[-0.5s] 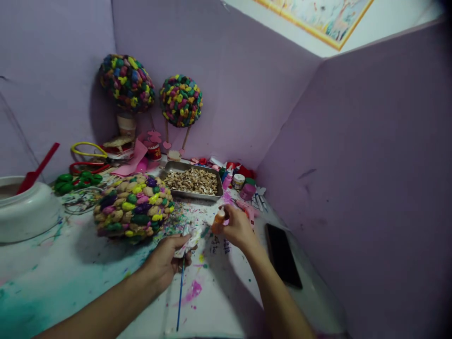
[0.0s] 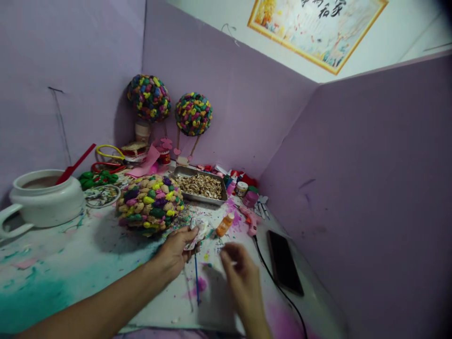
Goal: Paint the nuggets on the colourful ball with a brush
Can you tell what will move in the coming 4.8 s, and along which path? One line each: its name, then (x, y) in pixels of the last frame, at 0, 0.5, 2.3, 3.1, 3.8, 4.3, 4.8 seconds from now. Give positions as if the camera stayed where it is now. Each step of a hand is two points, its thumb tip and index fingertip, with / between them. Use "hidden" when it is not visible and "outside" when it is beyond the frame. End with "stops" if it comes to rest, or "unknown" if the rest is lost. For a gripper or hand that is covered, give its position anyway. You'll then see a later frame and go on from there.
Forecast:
blue paintbrush: (193, 269) (197, 257) (203, 243) (204, 250) (203, 247) (208, 247) (207, 248)
paint-stained tissue: hidden hidden (200, 247) (203, 236) (203, 234) (206, 232) (199, 230)
right hand: (221, 250)/(222, 244) (194, 267)/(192, 266) (192, 263)/(197, 272) (201, 267)/(193, 266) (190, 265)/(195, 271) (206, 268)/(201, 268) (201, 260)/(202, 267)

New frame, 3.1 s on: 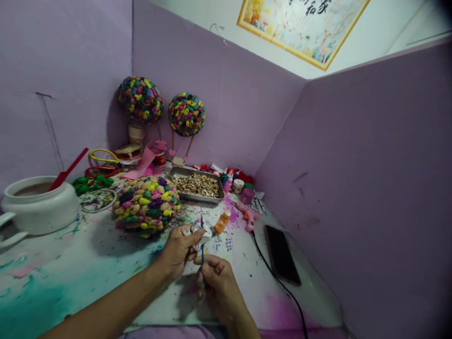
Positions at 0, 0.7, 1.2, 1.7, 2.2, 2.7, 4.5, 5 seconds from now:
blue paintbrush: (202, 247) (201, 244) (206, 244) (205, 246) (198, 246) (199, 247) (243, 222) (265, 176)
paint-stained tissue: (201, 234) (200, 232) (204, 229) (197, 228) (191, 226) (198, 228) (81, 185) (102, 187)
left hand: (211, 229)/(196, 238) (207, 237)/(196, 241) (208, 230)/(197, 237) (200, 219)/(196, 231) (198, 222)/(185, 236) (206, 226)/(193, 236) (76, 190)/(79, 193) (103, 192)/(105, 194)
right hand: (200, 263)/(192, 263) (189, 263)/(195, 269) (204, 264)/(201, 264) (199, 257)/(201, 264) (198, 261)/(197, 260) (200, 267)/(196, 270) (246, 241)/(245, 235) (260, 181)/(264, 180)

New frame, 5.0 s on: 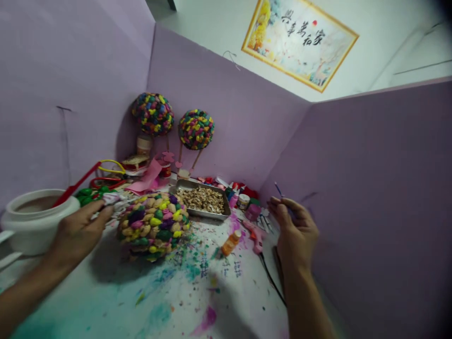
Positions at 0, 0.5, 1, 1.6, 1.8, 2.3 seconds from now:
blue paintbrush: (284, 200) (246, 233) (248, 235) (248, 246) (258, 237) (250, 241)
orange paint bottle: (230, 244) (231, 246) (231, 249) (221, 264) stops
small orange bottle cap: (238, 234) (238, 237) (244, 238) (240, 256) (249, 242) (238, 252)
right hand: (279, 204)/(282, 203) (234, 239)/(241, 222) (240, 239)/(246, 233) (234, 259)/(244, 255) (245, 244)/(250, 240) (240, 249)/(244, 240)

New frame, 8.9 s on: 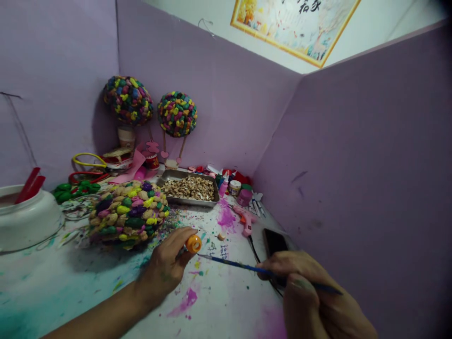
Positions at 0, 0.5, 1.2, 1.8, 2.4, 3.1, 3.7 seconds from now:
blue paintbrush: (261, 271) (227, 244) (222, 238) stops
orange paint bottle: (193, 244) (196, 246) (201, 246) (200, 246) stops
left hand: (195, 246)/(198, 234) (197, 252)/(201, 238) (195, 257)/(206, 242) (195, 255)/(204, 238) (193, 253)/(202, 238) stops
right hand: (287, 267)/(266, 273) (235, 240)/(229, 253) (223, 233)/(218, 247) (222, 234)/(217, 247) (225, 231)/(220, 242) stops

